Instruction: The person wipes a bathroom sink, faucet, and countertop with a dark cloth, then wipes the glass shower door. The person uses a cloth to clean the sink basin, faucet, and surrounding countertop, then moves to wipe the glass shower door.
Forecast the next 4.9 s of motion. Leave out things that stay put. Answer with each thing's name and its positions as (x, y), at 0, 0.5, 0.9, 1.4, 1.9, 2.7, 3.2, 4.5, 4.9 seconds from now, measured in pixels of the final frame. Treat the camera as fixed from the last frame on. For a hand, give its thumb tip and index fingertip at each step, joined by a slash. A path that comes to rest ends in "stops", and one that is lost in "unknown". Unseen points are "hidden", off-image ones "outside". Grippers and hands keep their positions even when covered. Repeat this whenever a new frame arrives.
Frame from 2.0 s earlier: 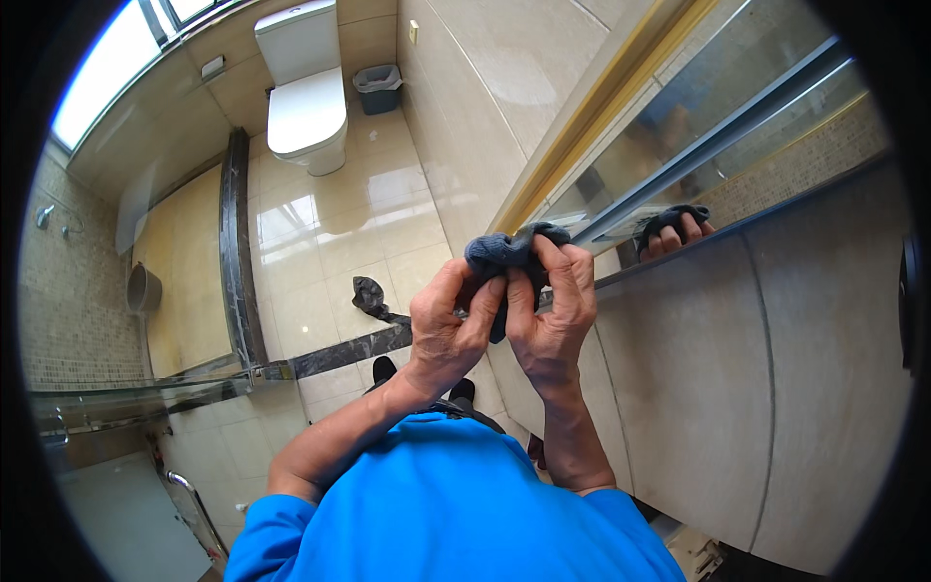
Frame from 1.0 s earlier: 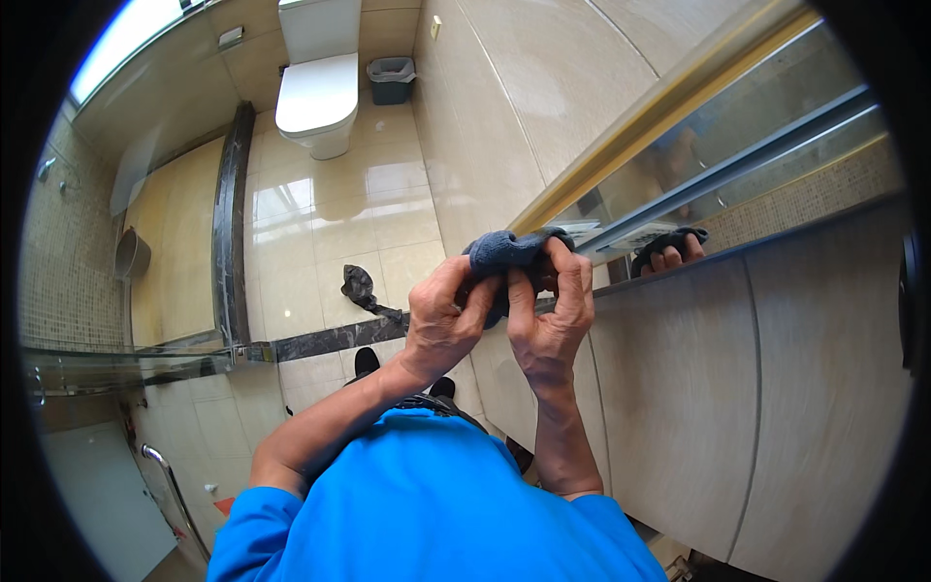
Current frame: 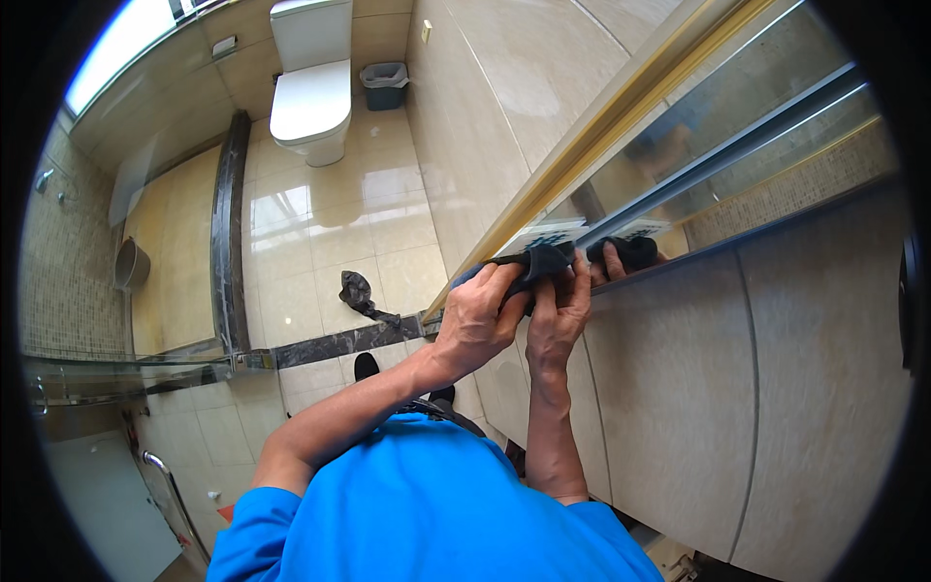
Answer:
dark blue-gray cleaning cloth: (534, 263) (537, 265) (543, 262) (538, 263) (536, 265) (527, 266) (516, 270) (510, 273) (497, 275)
left hand: (523, 295)/(524, 268) (525, 299)/(528, 271) (531, 297)/(533, 269) (526, 297)/(527, 273) (523, 302)/(526, 276) (520, 293)/(520, 272) (510, 298)/(509, 278) (512, 301)/(512, 282) (501, 304)/(500, 289)
right hand: (548, 272)/(567, 242) (549, 270)/(564, 242) (553, 264)/(570, 238) (544, 268)/(564, 240) (544, 270)/(565, 242) (532, 267)/(545, 248) (526, 272)/(535, 257) (527, 275)/(523, 259) (517, 276)/(515, 262)

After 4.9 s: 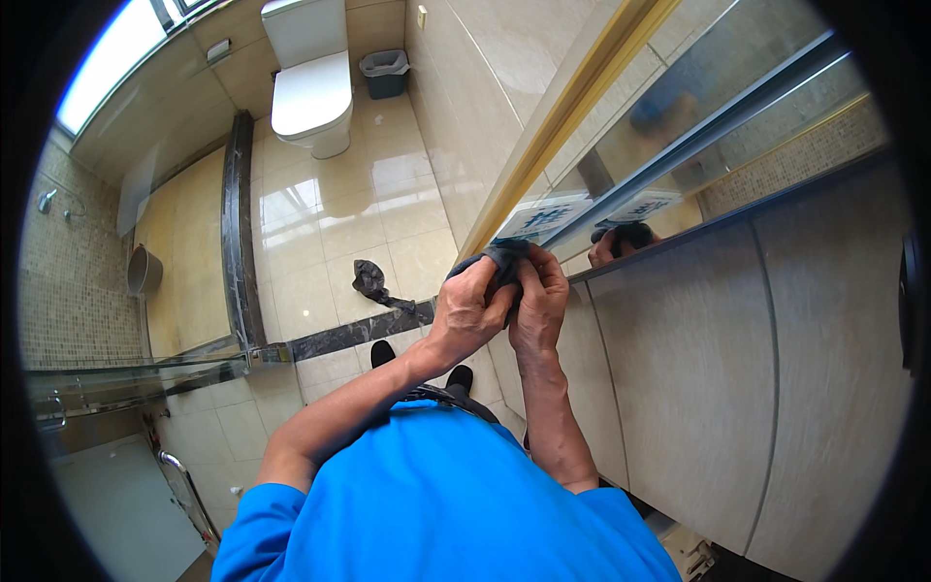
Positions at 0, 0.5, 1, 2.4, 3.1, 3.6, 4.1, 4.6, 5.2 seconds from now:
dark blue-gray cleaning cloth: (505, 258) (501, 259) (503, 258) (501, 260) (507, 238) (508, 235) (506, 225) (505, 237) (487, 244)
left hand: (510, 287)/(508, 272) (508, 292)/(507, 274) (511, 290)/(509, 271) (494, 271)/(493, 246) (503, 271)/(502, 228) (504, 268)/(505, 225) (509, 266)/(512, 221) (502, 268)/(505, 233) (484, 266)/(484, 240)
right hand: (526, 258)/(523, 244) (520, 261)/(519, 249) (524, 262)/(521, 246) (513, 255)/(517, 245) (524, 247)/(521, 236) (524, 244)/(521, 236) (529, 241)/(524, 230) (522, 243)/(515, 237) (500, 250)/(496, 246)

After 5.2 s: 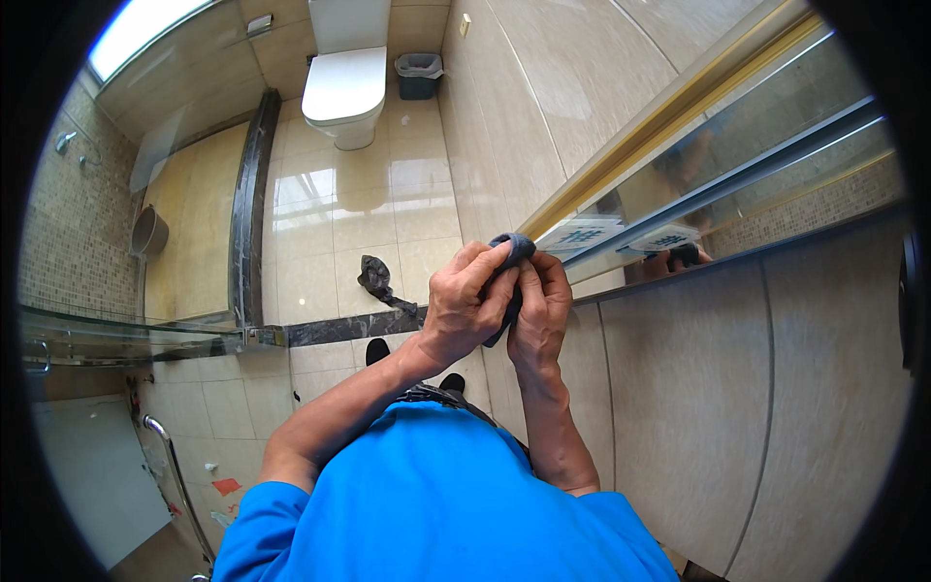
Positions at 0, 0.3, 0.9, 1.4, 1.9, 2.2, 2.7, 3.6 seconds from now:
dark blue-gray cleaning cloth: (514, 252) (507, 260) (495, 264) (500, 264) (505, 263) (518, 252) (523, 254) (514, 267)
right hand: (524, 260)/(519, 255) (517, 268)/(512, 265) (502, 273)/(510, 265) (505, 274)/(509, 265) (511, 270)/(513, 262) (520, 266)/(521, 257) (525, 266)/(527, 258) (519, 272)/(520, 269)

